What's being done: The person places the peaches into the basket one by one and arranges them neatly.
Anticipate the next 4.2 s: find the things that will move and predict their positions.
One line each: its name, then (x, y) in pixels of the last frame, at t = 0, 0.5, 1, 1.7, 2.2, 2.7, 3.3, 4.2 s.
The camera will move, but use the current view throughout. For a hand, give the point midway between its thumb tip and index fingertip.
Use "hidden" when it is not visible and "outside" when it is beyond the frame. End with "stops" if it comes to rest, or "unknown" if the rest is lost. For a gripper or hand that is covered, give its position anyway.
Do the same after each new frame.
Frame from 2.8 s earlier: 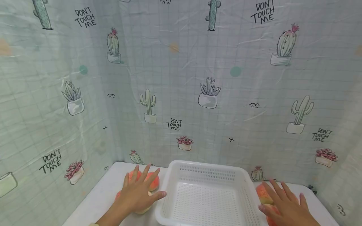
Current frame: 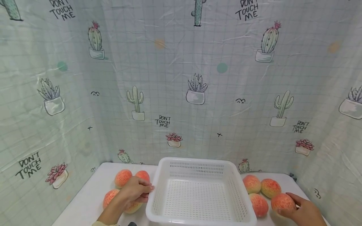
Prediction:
red-speckled peach: (283, 205) (279, 199) (274, 193) (267, 188) (259, 185) (252, 183) (245, 180) (231, 176)
right hand: (283, 207) (278, 200) (271, 193) (264, 188) (257, 184) (250, 182) (242, 178) (229, 174)

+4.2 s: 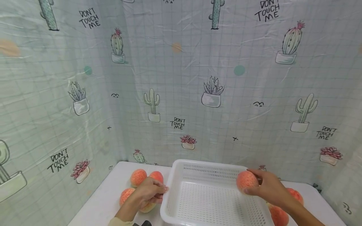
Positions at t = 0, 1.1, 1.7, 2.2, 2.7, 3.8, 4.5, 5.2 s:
red-speckled peach: (247, 182) (227, 180) (218, 180) (212, 179) (205, 179) (196, 176) (191, 176) (190, 177)
right hand: (245, 180) (225, 179) (215, 179) (208, 178) (201, 178) (191, 177) (187, 175) (187, 177)

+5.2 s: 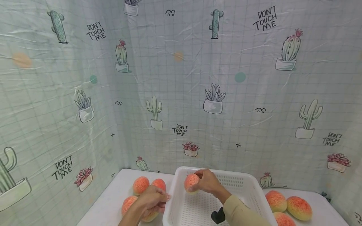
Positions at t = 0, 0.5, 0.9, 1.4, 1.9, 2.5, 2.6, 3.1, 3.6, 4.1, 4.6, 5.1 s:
red-speckled peach: (192, 184) (191, 186) (191, 188) (189, 191) stops
round red and yellow peach: (284, 220) (284, 220) (284, 220) (284, 220) (284, 220) (284, 220) (284, 220) (284, 220) (284, 225) (286, 224) (290, 221) (294, 214)
right hand: (190, 184) (188, 187) (188, 189) (187, 192) (198, 182) (236, 174) (243, 176) (279, 204) (280, 220) (283, 225) (290, 222) (291, 214)

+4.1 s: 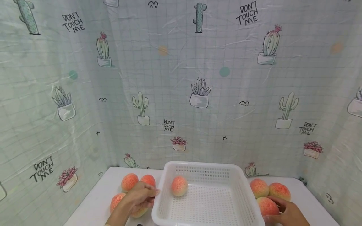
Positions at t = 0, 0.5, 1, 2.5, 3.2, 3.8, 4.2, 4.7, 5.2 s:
round red and yellow peach: (268, 209) (271, 206) (274, 200) (251, 185) (240, 181) (234, 179) (228, 178) (221, 177) (215, 178)
right hand: (266, 210) (272, 207) (272, 200) (250, 184) (240, 181) (234, 179) (228, 179) (220, 178) (214, 180)

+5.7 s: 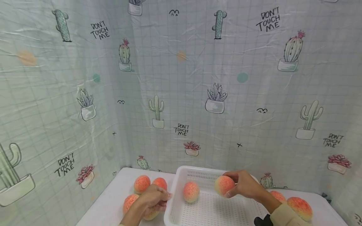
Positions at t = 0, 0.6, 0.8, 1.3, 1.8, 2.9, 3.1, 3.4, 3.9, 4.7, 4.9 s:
round red and yellow peach: (225, 186) (219, 187) (218, 187) (215, 187) (212, 189) (210, 191) (209, 191) (209, 193) stops
right hand: (223, 188) (217, 189) (215, 189) (213, 190) (210, 192) (207, 193) (207, 194) (206, 195) (207, 194) (226, 179) (238, 176)

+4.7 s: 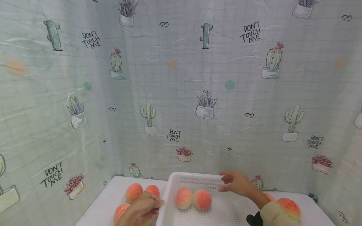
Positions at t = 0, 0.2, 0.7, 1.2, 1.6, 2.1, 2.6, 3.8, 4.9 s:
large red and yellow peach: (288, 209) (288, 209) (288, 209) (288, 209) (288, 209) (291, 209) (294, 204) (281, 199) (265, 194)
right hand: (218, 183) (229, 179) (261, 175) (288, 198) (290, 208) (293, 211) (295, 206) (277, 197) (261, 193)

